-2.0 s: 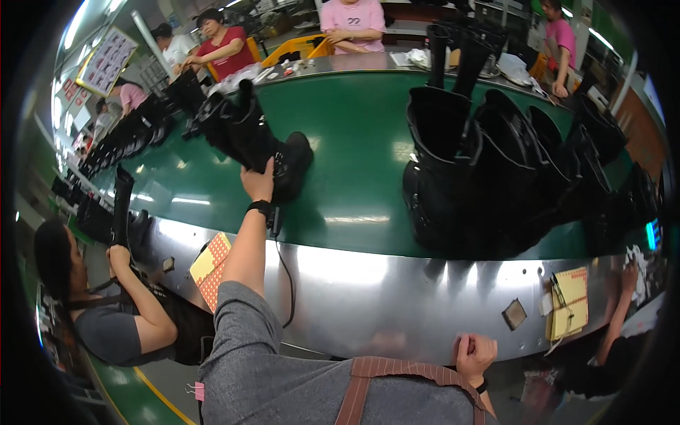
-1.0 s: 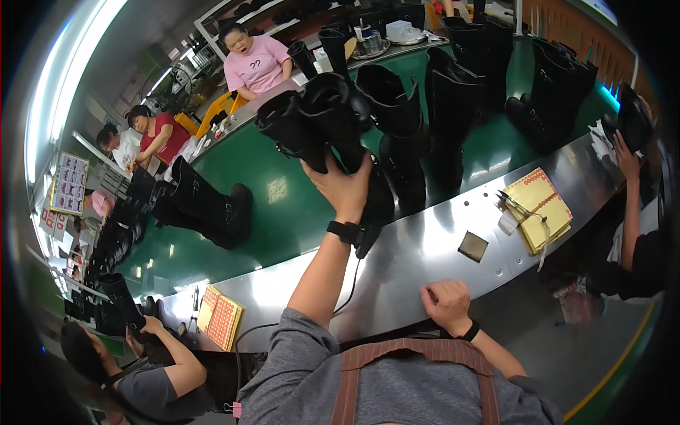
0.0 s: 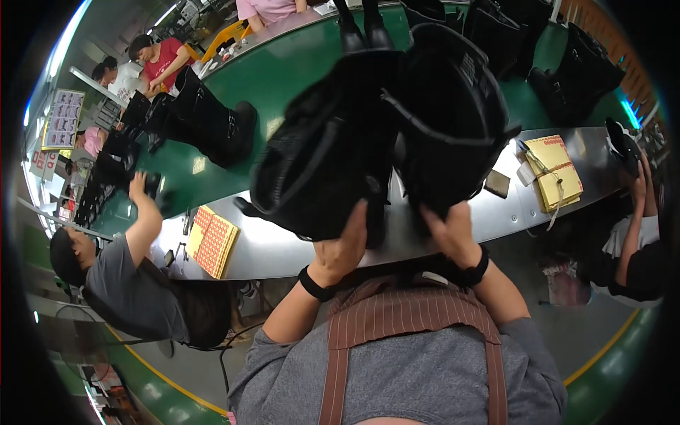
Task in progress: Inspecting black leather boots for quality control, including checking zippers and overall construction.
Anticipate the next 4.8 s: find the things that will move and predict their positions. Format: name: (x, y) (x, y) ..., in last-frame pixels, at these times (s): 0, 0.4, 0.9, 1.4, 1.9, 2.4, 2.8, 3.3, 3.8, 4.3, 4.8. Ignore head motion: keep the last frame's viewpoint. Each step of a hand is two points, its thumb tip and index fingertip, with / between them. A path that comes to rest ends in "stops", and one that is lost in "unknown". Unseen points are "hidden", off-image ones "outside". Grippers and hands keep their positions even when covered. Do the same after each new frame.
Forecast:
black quilted tall boot: (324, 159) (312, 160) (322, 190) (306, 180) (350, 244) (357, 255) (355, 268) (379, 278) (360, 274) (351, 273) (339, 274)
black quilted tall boot: (446, 122) (493, 124) stops
metal thread snips: (530, 156) (530, 156) (530, 156) (530, 156) (530, 156) (530, 156) (530, 156) (530, 156) (509, 164) (469, 179) (378, 211)
left hand: (367, 222)/(364, 199) (323, 236)/(212, 264) (326, 328)/(335, 286) (332, 319)/(305, 285) (354, 179)/(371, 102) (362, 158)/(367, 138) (352, 191)/(369, 167) (349, 213)/(356, 179) (336, 203)/(347, 189) (338, 202)/(342, 181) (323, 210)/(330, 193)
right hand: (425, 208)/(430, 181) (467, 228)/(478, 221) (366, 153)/(368, 146) (381, 102)/(373, 100) (400, 144)/(394, 173) (413, 159)/(405, 158) (393, 181)/(380, 187) (440, 257)/(417, 232) (535, 162)/(541, 155) (545, 235)/(538, 203) (382, 230)/(399, 216)

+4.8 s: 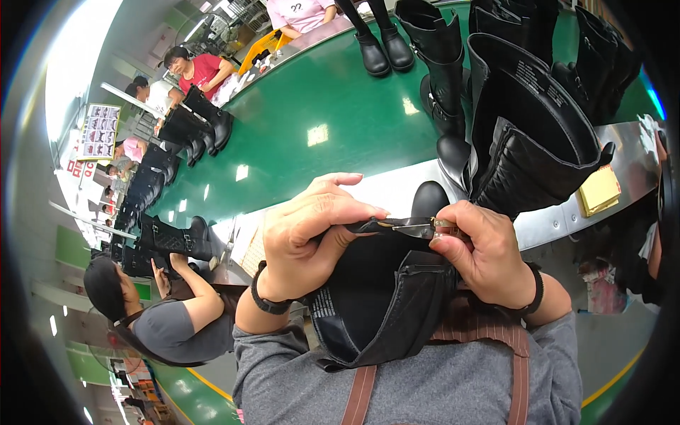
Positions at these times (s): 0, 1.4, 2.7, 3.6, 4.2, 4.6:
black quilted tall boot: (382, 289) (386, 282) (395, 281) (401, 280) (393, 275) (397, 276)
metal thread snips: (421, 226) (412, 221) (431, 212) (419, 218) (420, 210) (427, 218)
left hand: (368, 226)/(374, 210) (374, 221)/(374, 208) (374, 218)/(372, 208) (377, 219)/(375, 207) (374, 213)/(373, 197) (379, 212)/(380, 193)
right hand: (425, 244)/(441, 230) (412, 243)/(431, 232) (429, 234)/(442, 233) (416, 240)/(440, 229) (425, 230)/(452, 220) (422, 239)/(447, 231)

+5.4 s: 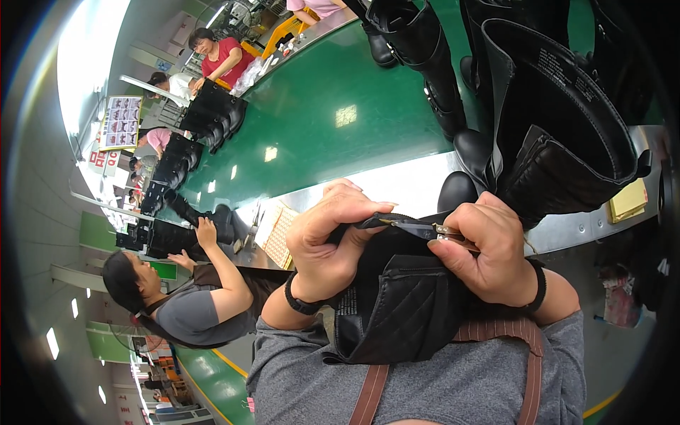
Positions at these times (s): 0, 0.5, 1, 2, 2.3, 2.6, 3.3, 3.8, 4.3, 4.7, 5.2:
black quilted tall boot: (398, 289) (404, 289) (409, 295) (410, 294) (411, 293) (414, 293) stops
metal thread snips: (431, 231) (438, 228) (440, 229) (443, 232) (443, 231) (445, 232) (449, 225) stops
left hand: (387, 225)/(386, 208) (388, 223)/(389, 203) (394, 227)/(394, 208) (396, 227)/(395, 207) (401, 229)/(401, 209) (404, 230)/(405, 211) (404, 222)/(407, 203) (404, 226)/(407, 207) (407, 229)/(405, 209) (405, 224)/(406, 203) (410, 228)/(413, 206)

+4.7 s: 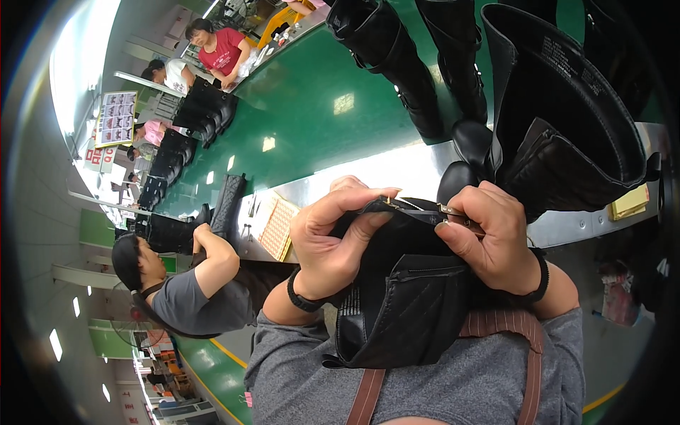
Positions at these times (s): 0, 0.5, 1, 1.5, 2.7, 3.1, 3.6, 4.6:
black quilted tall boot: (402, 289) (402, 289) (406, 289) (402, 288) (405, 286) (403, 287) (427, 283) (404, 304)
metal thread snips: (438, 214) (431, 217) (435, 218) (440, 219) (441, 219) (428, 206) (592, 268) (449, 263)
left hand: (389, 215)/(389, 192) (394, 219)/(396, 195) (394, 222)/(396, 198) (390, 217)/(390, 194) (397, 220)/(396, 198) (394, 219)/(397, 196) (374, 207)/(375, 179) (394, 240)/(400, 227)
right hand: (429, 232)/(454, 223) (424, 238)/(449, 223) (460, 191)/(470, 206) (432, 238)/(460, 226) (431, 238)/(459, 224) (433, 218)/(453, 229) (577, 291)/(585, 273) (465, 256)/(483, 239)

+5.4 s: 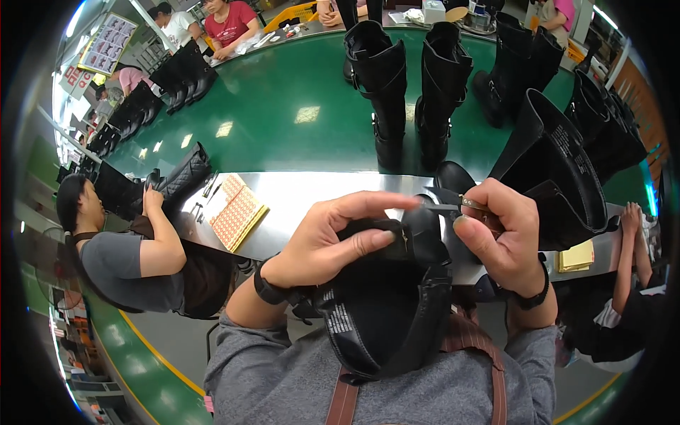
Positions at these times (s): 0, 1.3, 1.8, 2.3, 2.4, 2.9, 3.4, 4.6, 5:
black quilted tall boot: (388, 287) (420, 292) (442, 298) (448, 292) (429, 291) (406, 288) (385, 302) (392, 291) (423, 208)
metal thread snips: (457, 207) (522, 242) (582, 214) (583, 225) (583, 225) hidden hidden hidden hidden
square brown rubber cleaning block: hidden hidden (540, 238) (540, 238) (535, 237) (495, 227) (410, 209) (521, 264) hidden
left hand: (390, 240)/(405, 204) (412, 225)/(406, 148) (388, 268)/(458, 245) (415, 262)/(435, 233) (413, 245)/(424, 214) (400, 231)/(415, 211) (372, 243)/(380, 221) (385, 225)/(397, 191) (440, 140)/(473, 126)
right hand: (448, 230)/(467, 216) (510, 252)/(505, 246) (575, 222)/(584, 215) (539, 237)/(546, 229) (526, 242)/(537, 226) (594, 282)/(598, 267) (387, 233)/(401, 195) (495, 267)/(512, 252) (548, 221)/(558, 207)

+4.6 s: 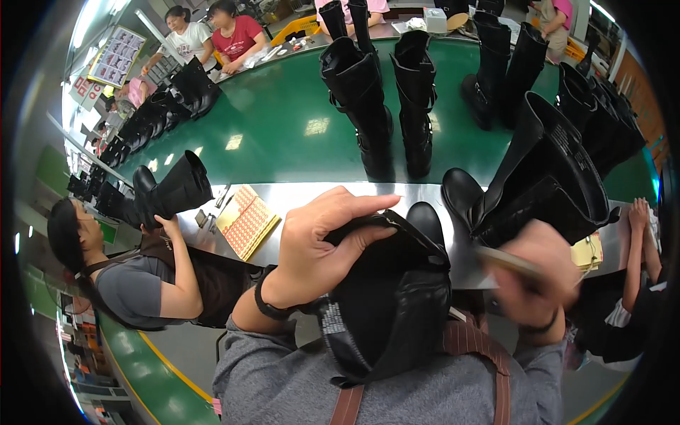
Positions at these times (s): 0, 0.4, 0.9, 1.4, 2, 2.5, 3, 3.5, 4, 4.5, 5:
black quilted tall boot: (388, 292) (417, 214) (401, 226) (361, 210) (399, 197) (372, 184) (439, 191) (438, 194) (379, 192) (391, 196) (391, 196)
left hand: (380, 231)/(390, 199) (428, 150)/(460, 134) (375, 256)/(379, 235) (394, 269)/(390, 249) (399, 265)/(391, 251) (398, 261)/(391, 246) (414, 267)/(388, 232) (410, 270)/(389, 236) (405, 272)/(383, 259) (464, 240)/(462, 226) (486, 247)/(483, 259)
right hand: (486, 267)/(500, 253) (552, 221)/(561, 207) (489, 292)/(492, 260) (418, 256)/(424, 245) (454, 226)/(460, 258) (500, 285)/(503, 286) (557, 262)/(559, 270) (578, 255)/(626, 230) (563, 237)/(588, 232) (488, 260)/(514, 223) (496, 261)/(504, 245)

